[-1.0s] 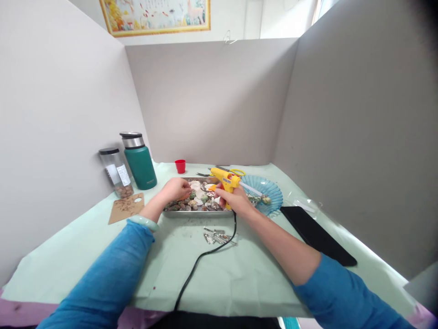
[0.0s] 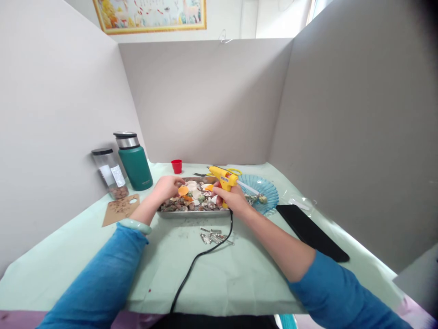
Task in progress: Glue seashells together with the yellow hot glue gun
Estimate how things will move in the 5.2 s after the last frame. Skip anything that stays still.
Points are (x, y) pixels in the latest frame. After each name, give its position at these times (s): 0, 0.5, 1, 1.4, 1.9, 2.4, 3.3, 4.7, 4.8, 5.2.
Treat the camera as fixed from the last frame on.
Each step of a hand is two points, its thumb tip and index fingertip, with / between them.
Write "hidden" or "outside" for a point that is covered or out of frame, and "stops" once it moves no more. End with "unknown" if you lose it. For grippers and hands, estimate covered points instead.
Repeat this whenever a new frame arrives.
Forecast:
left hand: (178, 189)/(184, 185) (207, 196)/(210, 197) (205, 199)/(206, 203) (191, 198)/(191, 199) (198, 200)/(200, 202) (199, 195)/(199, 197) (211, 193)/(206, 195) stops

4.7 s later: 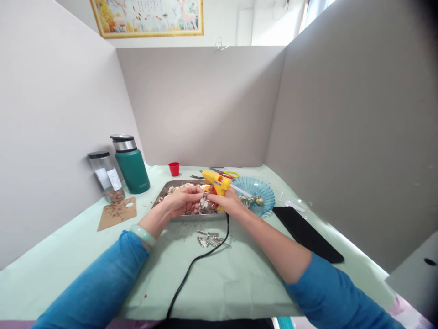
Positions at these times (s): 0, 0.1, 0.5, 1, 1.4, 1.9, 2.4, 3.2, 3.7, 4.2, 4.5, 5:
yellow hot glue gun: (218, 183) (218, 183) (218, 182) (220, 181) (222, 181) (222, 181) (220, 181) (223, 180) stops
left hand: (204, 196)/(202, 195) (205, 196)/(202, 195) (205, 197)/(203, 196) (210, 200)/(205, 202) (208, 197)/(208, 199) (207, 198)/(208, 195) (207, 200)/(208, 194) (206, 197)/(208, 193) (208, 197)/(204, 195) (207, 201)/(207, 195) (216, 199)/(212, 195) (209, 192)/(203, 192)
right hand: (207, 197)/(209, 190) (207, 196)/(210, 190) (207, 197)/(210, 191) (208, 194)/(211, 189) (209, 193)/(213, 188) (210, 193)/(213, 188) (209, 195)/(211, 190) (209, 193)/(212, 187) (211, 191)/(215, 186) (212, 189)/(217, 185) (213, 188)/(218, 184) (210, 188)/(214, 187)

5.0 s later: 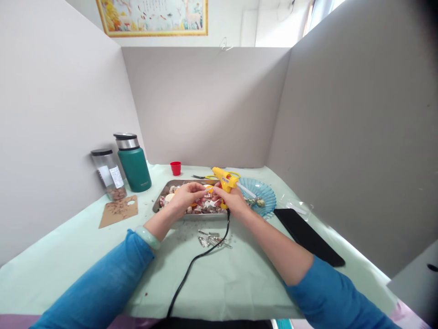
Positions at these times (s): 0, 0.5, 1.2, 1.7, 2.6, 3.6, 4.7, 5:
yellow hot glue gun: (227, 180) (227, 180) (222, 187) stops
small brownish seashell: (207, 190) (199, 187) stops
left hand: (210, 192)/(205, 192) (202, 190)/(197, 189) (201, 190)/(197, 189) (201, 189)/(197, 189) (200, 188)/(195, 188) stops
right hand: (212, 188)/(216, 187) (218, 183)/(217, 189) (214, 192)/(212, 197) (215, 192)/(212, 198) (214, 193)/(212, 199) (214, 192)/(212, 197) stops

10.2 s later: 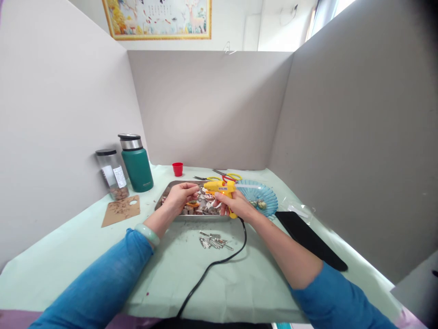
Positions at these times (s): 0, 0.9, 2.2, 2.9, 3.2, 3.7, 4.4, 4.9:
yellow hot glue gun: (222, 187) (222, 187) (223, 187) (228, 184) (231, 182) stops
small brownish seashell: (200, 187) (200, 187) (200, 187) (211, 192) (207, 190) hidden hidden hidden
left hand: (200, 188)/(197, 188) (200, 189)/(197, 188) (199, 187)/(197, 186) (214, 196)/(212, 194) (208, 193)/(208, 192) (203, 210)/(207, 209) (216, 200)/(215, 193) (215, 196)/(215, 192)
right hand: (215, 193)/(212, 197) (215, 194)/(212, 196) (215, 192)/(213, 196) (215, 195)/(217, 192) (218, 192)/(221, 188) stops

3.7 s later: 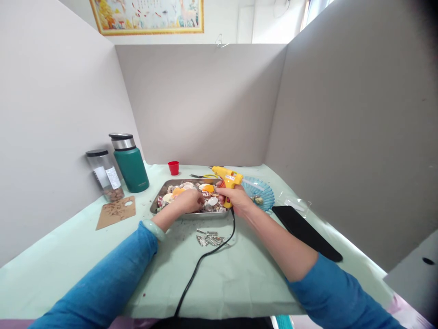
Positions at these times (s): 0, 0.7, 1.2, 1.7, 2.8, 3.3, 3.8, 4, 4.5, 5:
left hand: (200, 208)/(204, 207) (213, 198)/(211, 190) (212, 193)/(211, 190) (213, 194)/(209, 193) (214, 195)/(207, 194) (213, 195)/(208, 194) (209, 190)/(209, 190) (211, 190)/(210, 190) (214, 193)/(209, 193) (213, 194)/(210, 194)

